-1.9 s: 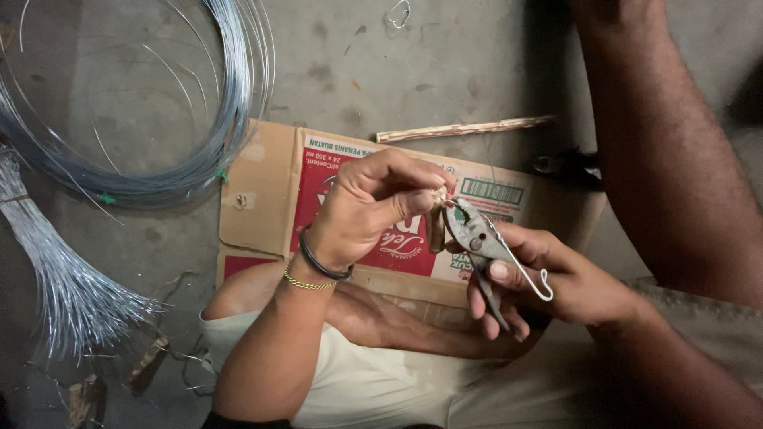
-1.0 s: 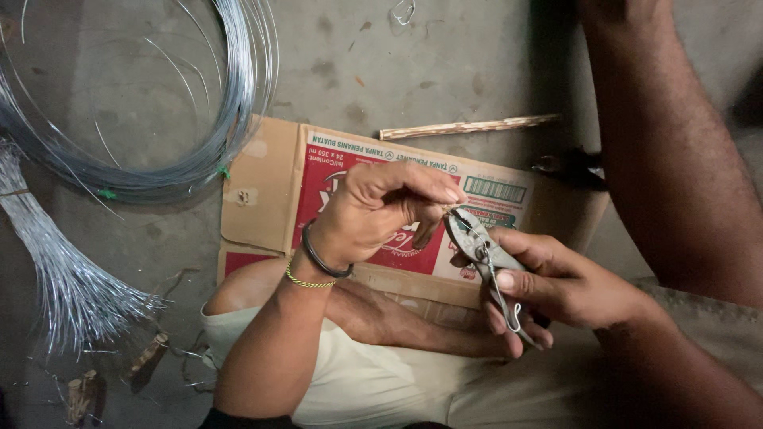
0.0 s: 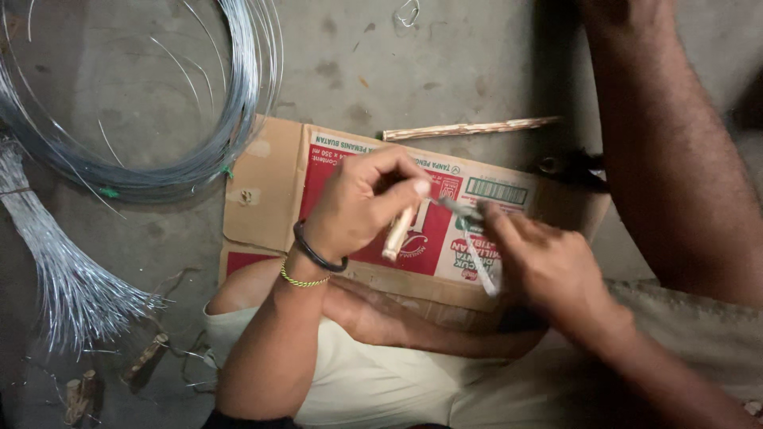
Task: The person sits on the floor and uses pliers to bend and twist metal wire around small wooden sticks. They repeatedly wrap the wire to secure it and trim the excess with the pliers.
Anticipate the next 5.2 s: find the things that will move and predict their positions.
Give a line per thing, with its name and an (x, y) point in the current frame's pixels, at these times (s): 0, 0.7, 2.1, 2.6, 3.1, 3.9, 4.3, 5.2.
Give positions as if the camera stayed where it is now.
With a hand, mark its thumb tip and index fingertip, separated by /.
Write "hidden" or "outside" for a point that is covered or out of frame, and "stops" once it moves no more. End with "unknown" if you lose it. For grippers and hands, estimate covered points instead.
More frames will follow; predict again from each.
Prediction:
metal pliers: (475, 214) hidden (479, 237) stops
short wooden stick: (398, 231) (458, 205) (483, 215) (474, 223) (482, 240) (489, 229) (483, 234) (462, 199)
twisted wire hook: (473, 248) (499, 137) (518, 145) (496, 147) (530, 169) (557, 161) (512, 163) (458, 136)
left hand: (426, 185)/(425, 189) (426, 196)/(429, 165) (458, 206)/(471, 182) (486, 235)/(485, 174) (487, 255)/(482, 210) (489, 236)/(477, 213) (492, 246)/(488, 193) (469, 204)/(466, 170)
right hand: (511, 255)/(491, 201) (493, 247)/(488, 226) (520, 202)/(508, 198) (503, 205)/(491, 199) (507, 199)/(493, 194) (524, 184)/(516, 197) (513, 208)/(504, 181) (505, 207)/(508, 201)

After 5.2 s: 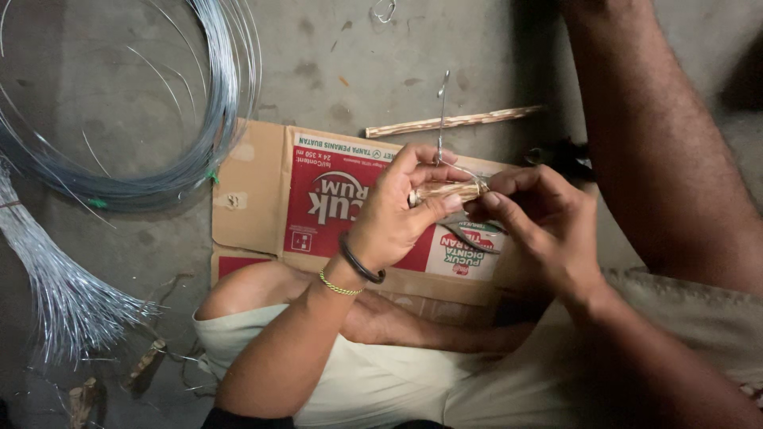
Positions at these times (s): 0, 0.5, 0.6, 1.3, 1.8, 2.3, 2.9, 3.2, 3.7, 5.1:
short wooden stick: (448, 192) (444, 195) (446, 195) (434, 188) (426, 184) (424, 184) (423, 185) (421, 185) (421, 187) (428, 189)
twisted wire hook: (441, 129) (435, 133) (439, 131) (462, 122) (454, 115) (459, 118) (453, 116) (450, 118) (448, 125) (458, 134)
left hand: (456, 197)/(451, 162) (464, 201)/(456, 185) (466, 206)/(455, 189) (467, 193)/(455, 180) (457, 188)/(440, 179) (457, 187)/(439, 177) (456, 188)/(438, 180) (453, 190)/(437, 181) (450, 195)/(442, 185) (453, 198)/(445, 186)
right hand: (492, 199)/(495, 192) (478, 204)/(481, 196) (479, 203)/(487, 192) (468, 207)/(477, 191) (462, 213)/(473, 197) (459, 220)/(465, 200) (460, 222)/(465, 200) (459, 222)/(463, 203) (457, 208)/(464, 197) (478, 185)/(499, 168)

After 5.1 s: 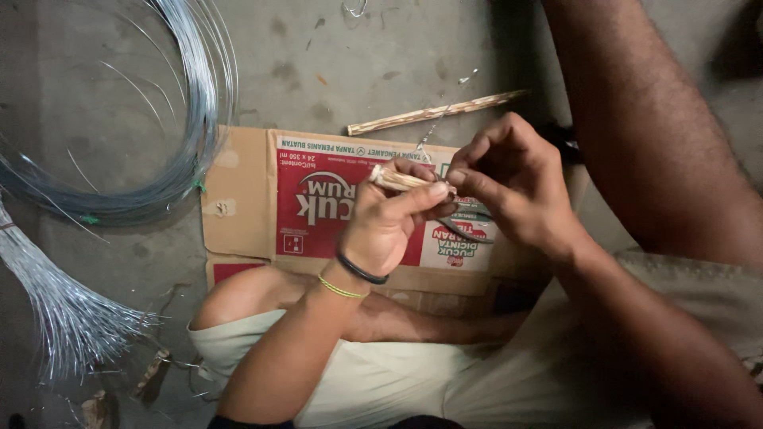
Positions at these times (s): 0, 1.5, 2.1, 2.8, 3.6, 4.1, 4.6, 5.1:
short wooden stick: (408, 182) (418, 188) (425, 191) (423, 183) (431, 189) (436, 180) (444, 185) (446, 187)
twisted wire hook: (434, 124) (477, 130) (493, 136) (487, 138) (509, 159) (512, 146) (522, 148) (523, 155)
left hand: (434, 190)/(425, 178) (448, 213)/(430, 181) (457, 211)/(437, 184) (446, 204)/(427, 163) (447, 216)/(438, 173) (450, 207)/(444, 156) (453, 210)/(463, 169) (458, 210)/(464, 164)
right hand: (458, 175)/(477, 157) (476, 200)/(503, 173) (465, 191)/(474, 187) (472, 224)/(467, 208) (470, 225)/(464, 210) (471, 214)/(467, 204) (486, 217)/(477, 204) (482, 219)/(484, 213)

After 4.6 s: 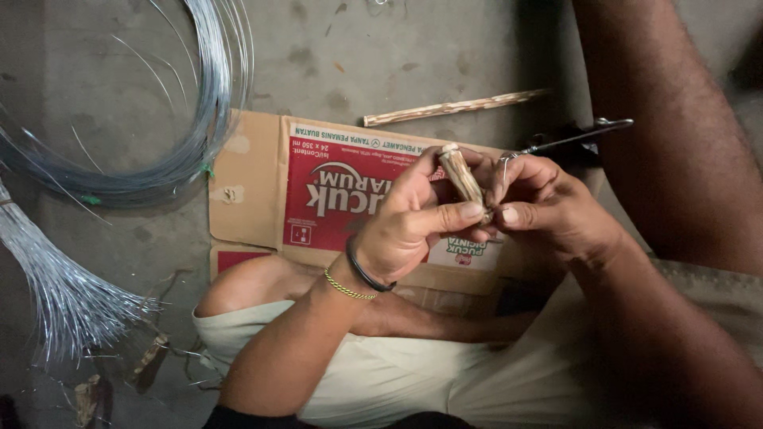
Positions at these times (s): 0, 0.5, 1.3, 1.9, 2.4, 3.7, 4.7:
metal pliers: (481, 228) (481, 228) (481, 228) (481, 228) (481, 228) (465, 176) (462, 207)
short wooden stick: (464, 180) (466, 182) (456, 189) (455, 176) (454, 178) (402, 183) (414, 207)
twisted wire hook: (548, 145) (549, 153) (542, 135) (534, 127) (530, 127) (442, 109) (454, 140)
left hand: (473, 207)/(483, 164) (479, 206)/(485, 159) (479, 200)/(460, 172) (466, 198)/(468, 146) (460, 197)/(465, 153) (403, 150)/(413, 139) (420, 169)/(429, 171)
right hand: (506, 215)/(496, 202) (502, 217)/(503, 210) (490, 187)/(496, 178) (497, 223)/(484, 192) (495, 208)/(488, 194) (476, 198)/(488, 184) (478, 222)/(463, 188)

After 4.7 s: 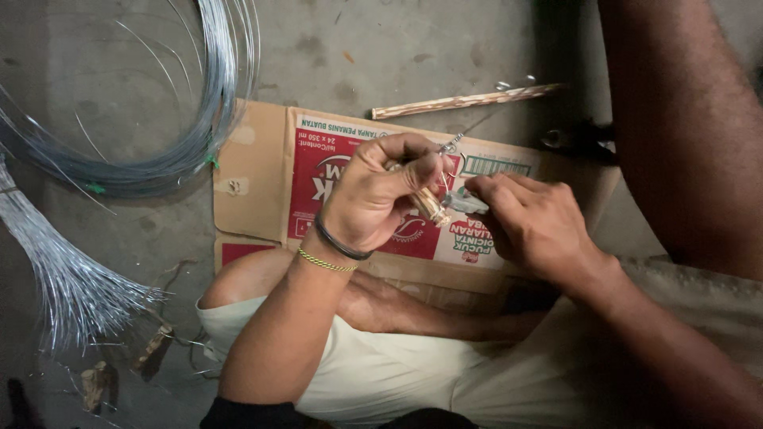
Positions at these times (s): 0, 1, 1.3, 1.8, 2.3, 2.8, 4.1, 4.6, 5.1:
metal pliers: (472, 200) (475, 211) (485, 217) (499, 218) (489, 230) (487, 190) (494, 205) (496, 212) (497, 213)
short wooden stick: (423, 199) (405, 201) (410, 204) (420, 201) (429, 206) (439, 154) (461, 188) (469, 199) (467, 198)
twisted wire hook: (466, 131) (445, 129) (456, 143) (474, 155) (487, 166) (518, 152) (548, 194) (556, 213) (556, 211)
left hand: (431, 161)/(440, 163) (422, 236)/(439, 186) (431, 234)/(444, 191) (444, 222)/(451, 194) (448, 229)/(458, 163) (429, 172)/(435, 119) (444, 190)/(469, 162) (453, 196)/(478, 177) (449, 192)/(474, 175)
right hand: (488, 217)/(474, 182) (488, 232)/(483, 204) (508, 231)/(501, 208) (541, 231)/(517, 208) (511, 242)/(503, 220) (527, 219)/(508, 168) (522, 189)/(507, 165) (499, 179)/(513, 170) (505, 178)/(513, 174)

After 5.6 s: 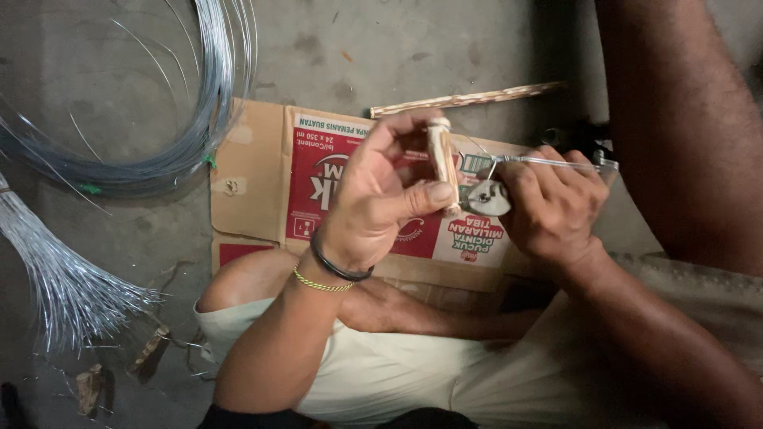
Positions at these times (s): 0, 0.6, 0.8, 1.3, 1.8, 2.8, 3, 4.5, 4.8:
metal pliers: (491, 199) (482, 172) (482, 170) (484, 171) (487, 168) (500, 187) (498, 179) (495, 177) (488, 168)
short wooden stick: (445, 167) (449, 187) (468, 213) (467, 210) (460, 213) (451, 229) (478, 213) (474, 216) (462, 203)
twisted wire hook: (533, 161) (516, 125) (524, 122) (539, 136) (535, 139) (559, 197) (569, 175) (561, 168) (531, 134)
left hand: (445, 189)/(438, 119) (452, 185)/(440, 163) (463, 198)/(469, 196) (448, 190)/(449, 163) (440, 184)/(456, 163) (443, 199)/(461, 183) (469, 201)/(455, 166) (463, 198)/(447, 169) (444, 179)/(442, 151)
right hand: (503, 175)/(508, 170) (504, 183)/(501, 167) (509, 183)/(503, 170) (511, 166)/(502, 151) (504, 183)/(497, 145) (513, 156)/(520, 146) (514, 167)/(510, 147) (518, 163)/(513, 150) (506, 184)/(498, 157)

